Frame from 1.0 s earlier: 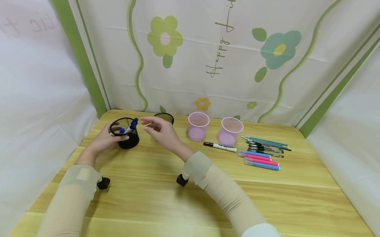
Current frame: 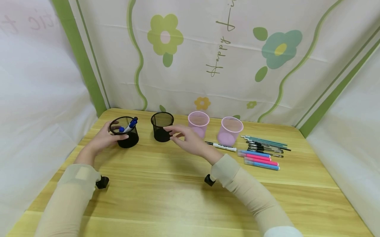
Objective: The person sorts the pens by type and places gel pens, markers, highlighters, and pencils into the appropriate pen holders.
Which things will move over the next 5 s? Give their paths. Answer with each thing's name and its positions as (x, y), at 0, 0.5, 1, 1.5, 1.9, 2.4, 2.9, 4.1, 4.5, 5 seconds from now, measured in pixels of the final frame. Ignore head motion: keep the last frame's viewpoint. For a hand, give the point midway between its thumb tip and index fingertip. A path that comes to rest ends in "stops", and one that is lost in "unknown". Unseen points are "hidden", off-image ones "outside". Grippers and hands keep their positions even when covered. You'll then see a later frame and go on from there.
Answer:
white marker with black cap: (221, 146) (221, 146) (221, 146) (221, 146) (218, 146) (218, 146) (219, 146) (207, 143) (196, 140) (183, 135)
right hand: (166, 134) (184, 135) (202, 139) (211, 143) (213, 145) (214, 145) (215, 144) (204, 141) (193, 137) (179, 131)

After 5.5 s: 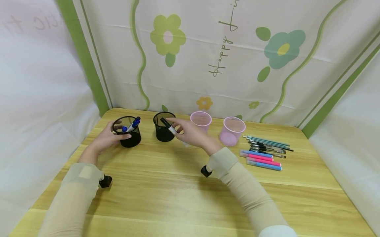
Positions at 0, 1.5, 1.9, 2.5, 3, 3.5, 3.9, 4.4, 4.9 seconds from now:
white marker with black cap: (174, 132) (142, 120) (130, 127) stops
left hand: (122, 127) (123, 127) (123, 127) (122, 127) (120, 126) (117, 121) (115, 110) (135, 112) (152, 120)
right hand: (169, 127) (142, 117) (133, 120) (137, 121) (146, 122) (161, 123) (173, 125) (190, 128) (209, 131)

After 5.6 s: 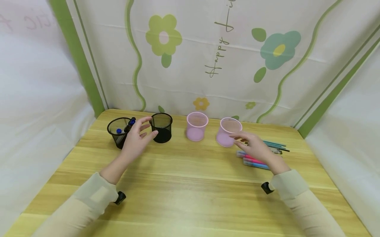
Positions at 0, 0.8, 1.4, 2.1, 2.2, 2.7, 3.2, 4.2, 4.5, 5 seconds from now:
blue highlighter: (244, 153) (244, 153) (244, 153) (251, 153) (252, 152) (251, 152) (251, 150) (255, 149) (253, 150) (247, 147)
right hand: (232, 140) (249, 151) (250, 154) (252, 154) (252, 154) (252, 153) (251, 153) (251, 150) (247, 150) (239, 148)

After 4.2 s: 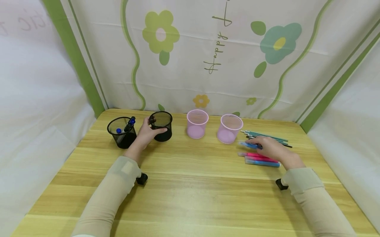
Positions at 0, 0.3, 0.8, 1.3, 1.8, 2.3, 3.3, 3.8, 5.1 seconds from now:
blue highlighter: (253, 146) (251, 146) (242, 145) (229, 137) (215, 130) (202, 122) (183, 110) (172, 116) (163, 124)
right hand: (253, 147) (249, 147) (240, 145) (228, 137) (214, 128) (200, 119) (183, 106) (172, 111) (184, 115)

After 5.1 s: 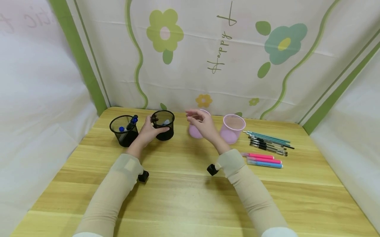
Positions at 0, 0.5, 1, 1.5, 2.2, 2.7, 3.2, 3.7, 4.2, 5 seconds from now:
right hand: (187, 115) (196, 125) (211, 136) (228, 145) (250, 149) (254, 152) stops

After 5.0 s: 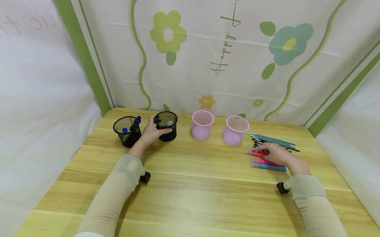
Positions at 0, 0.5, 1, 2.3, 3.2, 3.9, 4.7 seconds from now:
pink highlighter: (259, 154) (258, 153) (255, 152) (232, 145) (212, 129) (195, 115) (177, 117)
right hand: (260, 156) (259, 153) (254, 153) (230, 146) (208, 124) (194, 111) (180, 113)

